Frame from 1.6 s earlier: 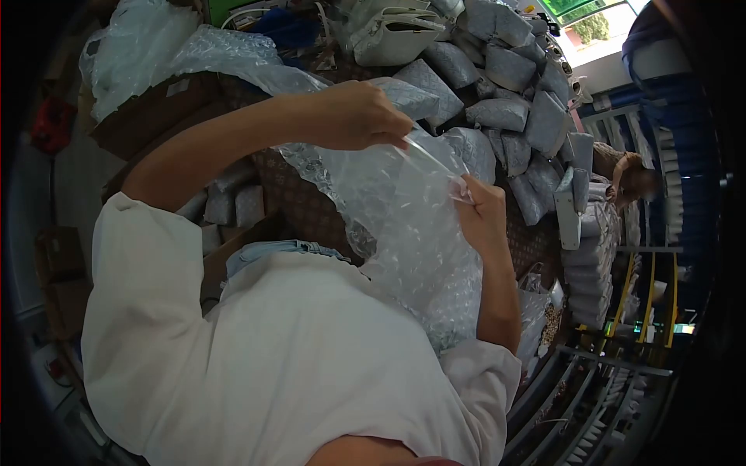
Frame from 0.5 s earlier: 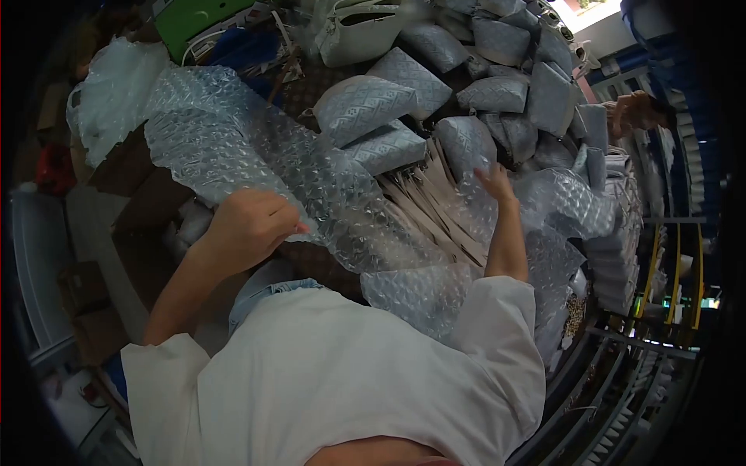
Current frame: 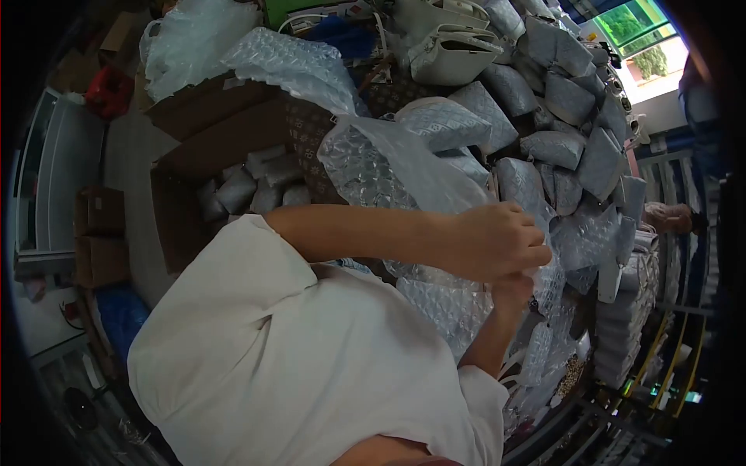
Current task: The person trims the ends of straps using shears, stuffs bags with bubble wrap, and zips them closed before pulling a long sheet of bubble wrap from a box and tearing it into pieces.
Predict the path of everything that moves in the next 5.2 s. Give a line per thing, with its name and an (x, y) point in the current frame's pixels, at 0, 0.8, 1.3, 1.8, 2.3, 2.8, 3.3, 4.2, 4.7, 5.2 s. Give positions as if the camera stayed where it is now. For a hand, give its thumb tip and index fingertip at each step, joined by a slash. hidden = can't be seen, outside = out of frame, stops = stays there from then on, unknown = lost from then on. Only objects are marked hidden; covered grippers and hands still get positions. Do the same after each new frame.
long bubble wrap sheet: (396, 175) (421, 254) (308, 105) (466, 217) (440, 228) (386, 189) (411, 254) (436, 293) (452, 203) (405, 250)
left hand: (508, 277)/(532, 249) (407, 181)/(402, 180) (291, 79)/(280, 81) (402, 168)/(411, 148) (414, 135)/(399, 140) (385, 124)/(367, 121) (415, 188)/(407, 173) (475, 257)/(490, 220) (374, 133)/(369, 137) (413, 182)/(409, 168)
right hand: (500, 261)/(519, 242) (541, 273)/(565, 247) (586, 315)/(590, 307) (566, 321)/(567, 324) (599, 287)/(620, 283) (504, 221)/(511, 235) (445, 225)/(460, 232) (484, 258)/(491, 241) (603, 330)/(614, 325) (431, 212)/(442, 204)

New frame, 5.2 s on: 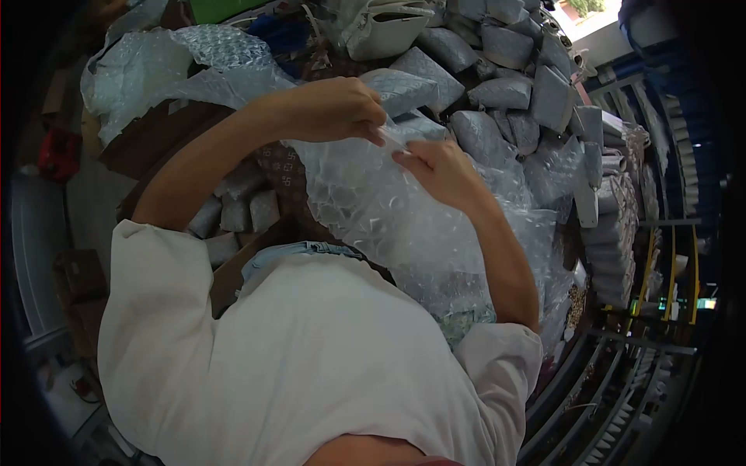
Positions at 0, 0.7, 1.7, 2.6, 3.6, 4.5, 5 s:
long bubble wrap sheet: (385, 210) (343, 149) (453, 172) (352, 198) (394, 165) (362, 204) (397, 218)
left hand: (376, 142)/(369, 129) (350, 115)/(343, 109) (360, 140)/(373, 101) (294, 145)/(288, 141) (274, 107)/(273, 111) (321, 164)/(319, 160) (434, 191)/(432, 165)
right hand: (399, 168)/(409, 159) (649, 195)/(651, 207) (589, 228)/(588, 223) (399, 176)/(411, 187) (554, 216)/(550, 218) (413, 181)/(434, 190) (446, 189)/(454, 184)

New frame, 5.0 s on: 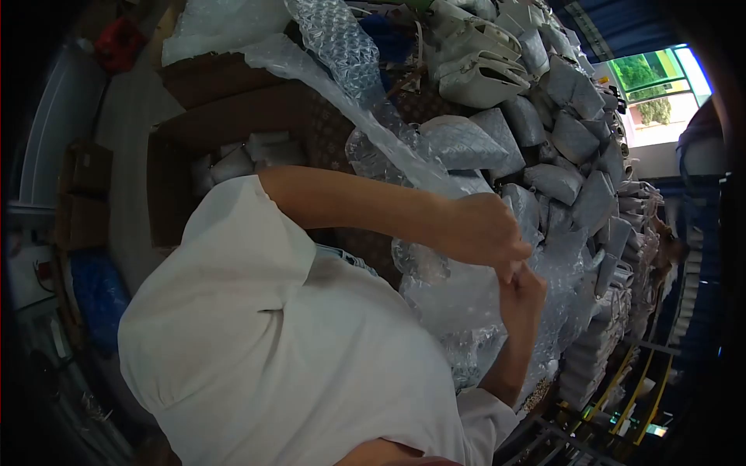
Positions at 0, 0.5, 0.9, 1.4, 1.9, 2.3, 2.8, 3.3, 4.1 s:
long bubble wrap sheet: (449, 274) (474, 217) (468, 242) (506, 271) (394, 70) (531, 206) (504, 156) (356, 148) (484, 305)
torn bubble wrap piece: hidden hidden hidden hidden (520, 322) (612, 321) (552, 305) stops
left hand: (492, 265)/(499, 243) (410, 120)/(414, 125) (461, 174)/(456, 162) (473, 237)/(471, 225) (369, 6)/(373, 7) (456, 174)/(458, 171) (445, 203)/(444, 200) (327, 234)/(322, 227) (423, 311)/(450, 263)
right hand: (498, 265)/(505, 263) (584, 295)/(600, 286) (475, 209)/(484, 189) (508, 278)/(517, 286) (580, 325)/(576, 320) (640, 304)/(647, 307) (548, 231)/(553, 232) (469, 277)/(475, 266) (430, 293)/(453, 281)

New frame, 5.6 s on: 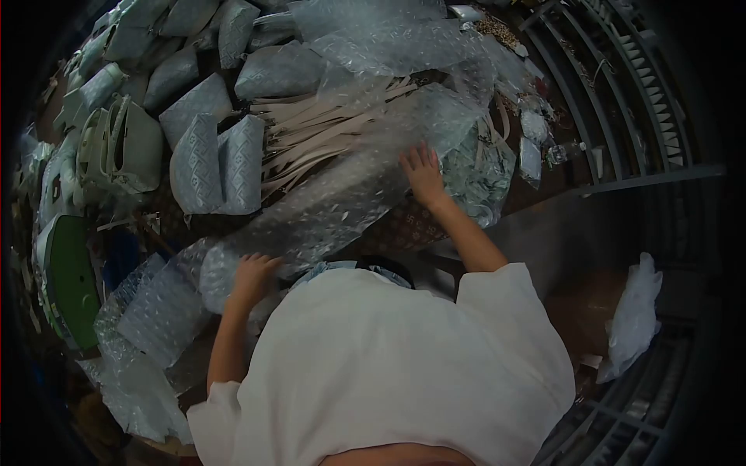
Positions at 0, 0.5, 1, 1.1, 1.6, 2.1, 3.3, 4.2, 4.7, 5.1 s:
long bubble wrap strip: (332, 198) (314, 207) (336, 207) (326, 209) (348, 197) (349, 225) (331, 191) (329, 234) (397, 208) (383, 112)
left hand: (267, 273)/(279, 259) (293, 244)/(269, 196) (322, 252)/(317, 210) (322, 249)/(309, 206) (302, 209)/(304, 211) (302, 239)/(302, 234) (260, 262)/(264, 264) (257, 242)/(256, 247) (342, 181)/(308, 144) (330, 231)/(286, 194)
right hand: (414, 173)/(401, 154) (368, 190)/(357, 184) (407, 167)/(399, 161) (391, 160)/(381, 152) (377, 147)/(365, 137) (342, 182)/(357, 173) (450, 60)/(455, 51) (325, 182)/(348, 178) (342, 175)/(327, 153) (450, 134)/(446, 126)

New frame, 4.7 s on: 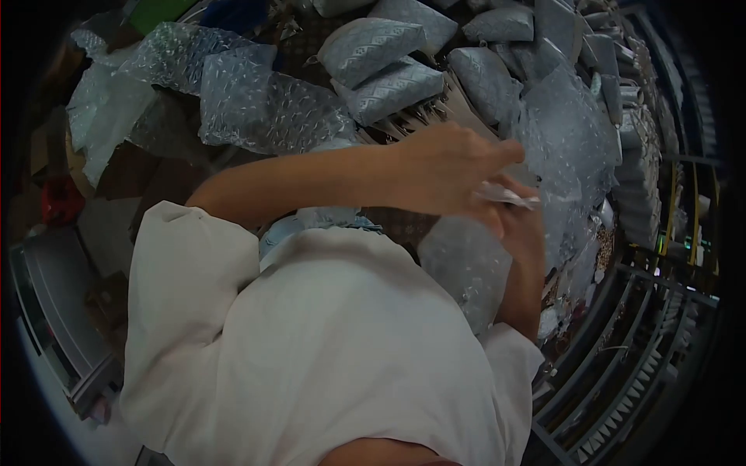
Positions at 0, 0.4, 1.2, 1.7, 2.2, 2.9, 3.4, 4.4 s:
long bubble wrap strip: (460, 262) (521, 202) (541, 194) (477, 171) (480, 202) (294, 49) (370, 33) (343, 136)
torn bubble wrap piece: hidden hidden hidden hidden hidden (563, 268) (618, 189) (561, 165)
left hand: (484, 210)/(504, 164) (404, 212)/(430, 156) (523, 87)/(516, 90) (453, 89)/(464, 92) (481, 135)/(477, 128) (294, 1)/outside (407, 111)/(412, 104) (422, 176)/(416, 172)
right hand: (473, 201)/(480, 176) (537, 269)/(538, 261) (580, 353)/(584, 346) (599, 305)/(614, 302) (498, 171)/(501, 174) (631, 281)/(622, 279) (582, 92)/(579, 106) (418, 232)/(424, 188)

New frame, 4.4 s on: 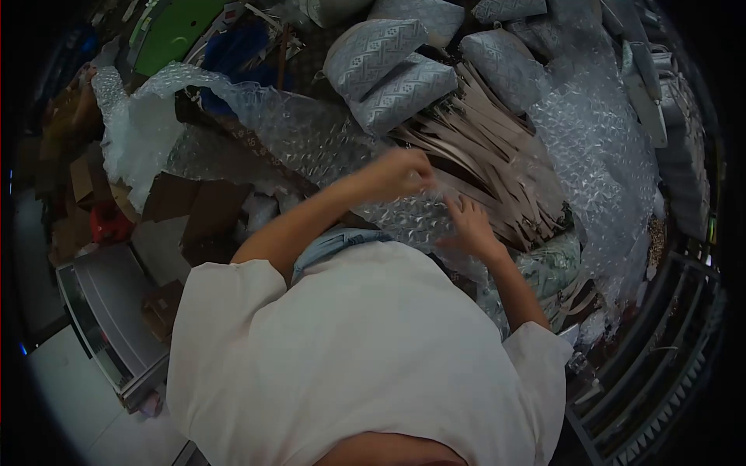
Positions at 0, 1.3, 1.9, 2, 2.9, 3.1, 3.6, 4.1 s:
long bubble wrap strip: (344, 157) (332, 200) (329, 212) (386, 234) (331, 194) (341, 204) (363, 210) (414, 147)
left hand: (431, 190)/(427, 184) (303, 154)/(305, 148) (375, 173)/(361, 163) (414, 197)/(402, 175) (331, 160)/(325, 156) (297, 147)/(289, 145) (364, 159)/(346, 151) (256, 133)/(258, 125)
right hand: (444, 242)/(448, 195) (410, 200)/(424, 192) (464, 209)/(468, 189) (431, 204)/(436, 184) (330, 170)/(318, 124) (351, 152)/(373, 150) (442, 177)/(442, 158) (625, 203)/(617, 202)

